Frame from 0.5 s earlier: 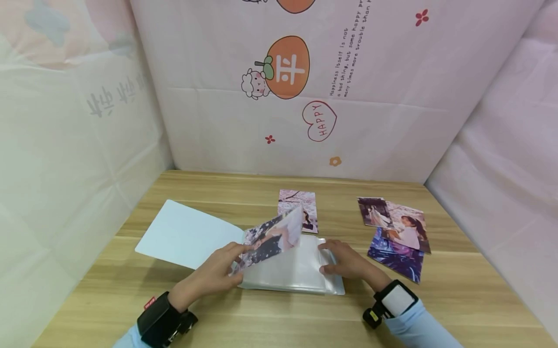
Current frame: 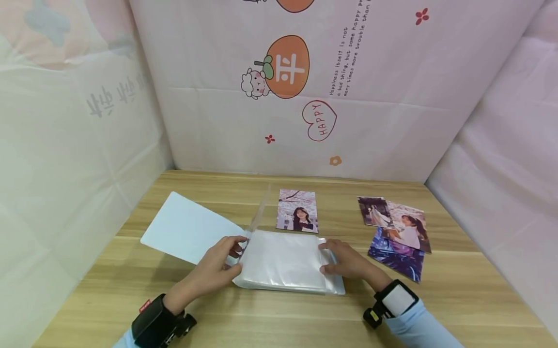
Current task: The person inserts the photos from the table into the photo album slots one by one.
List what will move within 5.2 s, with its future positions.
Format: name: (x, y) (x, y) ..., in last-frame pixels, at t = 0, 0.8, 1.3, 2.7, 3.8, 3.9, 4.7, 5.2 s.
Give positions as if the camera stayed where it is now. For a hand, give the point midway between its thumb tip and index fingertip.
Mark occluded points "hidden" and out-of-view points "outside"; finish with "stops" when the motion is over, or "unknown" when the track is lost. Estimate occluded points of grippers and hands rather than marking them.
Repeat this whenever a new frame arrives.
photo of girl in dark uniform with cherry blossoms: (297, 211) (297, 211) (297, 211) (297, 211) (297, 211) (297, 211) (297, 211) (310, 209)
left hand: (249, 252) (220, 224) (204, 218) (185, 251) (190, 266) stops

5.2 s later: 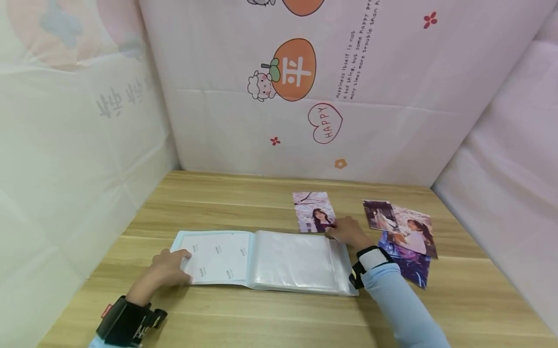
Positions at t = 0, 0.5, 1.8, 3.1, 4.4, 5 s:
photo of girl in dark uniform with cherry blossoms: (315, 212) (323, 213) (337, 199) (305, 228) (279, 253) (282, 250)
right hand: (337, 231) (344, 230) (361, 209) (340, 226) (313, 240) (314, 236)

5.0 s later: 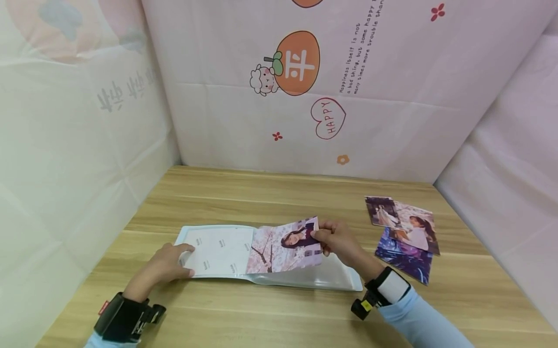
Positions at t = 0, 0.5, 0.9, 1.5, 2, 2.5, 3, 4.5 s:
photo of girl in dark uniform with cherry blossoms: (284, 246) (284, 247) (285, 244) (288, 238) (288, 241) (282, 248) (278, 251) (273, 250)

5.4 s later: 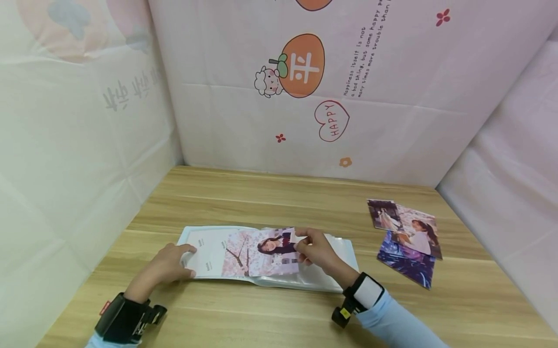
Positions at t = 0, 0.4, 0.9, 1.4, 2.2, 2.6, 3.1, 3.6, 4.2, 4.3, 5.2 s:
photo of girl in dark uniform with cherry blossoms: (261, 252) (253, 252) (246, 253) (237, 254) (228, 253) (222, 253) stops
left hand: (200, 264) (200, 264) (201, 264) (201, 264) (201, 264) (201, 263) (201, 264) (201, 264) (202, 265) (202, 265) (220, 260)
right hand: (301, 241) (294, 241) (287, 243) (278, 245) (270, 247) (264, 249) (257, 251) (256, 253) (301, 236) (311, 237) (332, 254)

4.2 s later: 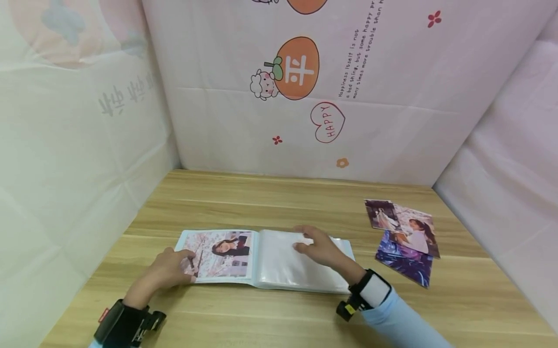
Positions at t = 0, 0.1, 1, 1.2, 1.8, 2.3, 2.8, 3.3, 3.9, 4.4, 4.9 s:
left hand: (199, 268) (200, 269) (218, 263) (238, 265) (265, 278) stops
right hand: (299, 237) (309, 238) (331, 255) (330, 255) (331, 255) (353, 230) (389, 223) (393, 231) (404, 229) (405, 224) (398, 217)

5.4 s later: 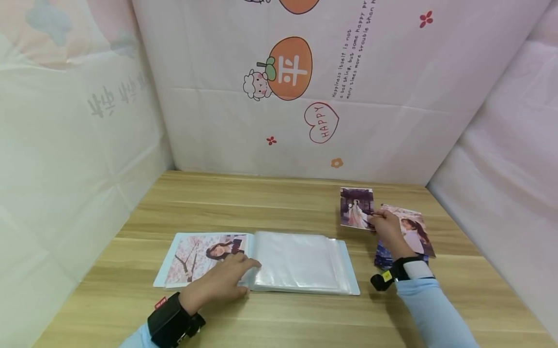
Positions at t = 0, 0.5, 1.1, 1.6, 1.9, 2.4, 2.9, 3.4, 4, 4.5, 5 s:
dark purple photo of woman in flowing gown: (357, 209) (328, 213) (296, 227) (275, 249) (272, 255) (272, 258) (267, 261) (264, 263) (255, 252) (233, 240) (228, 240)
left hand: (260, 278) (259, 277) (258, 269) (261, 244) (258, 235) (257, 237) (255, 237) (251, 240) (240, 242) (218, 238) (212, 240)
right hand: (375, 214) (348, 221) (317, 234) (300, 255) (295, 260) (294, 261) (317, 246) (327, 256) stops

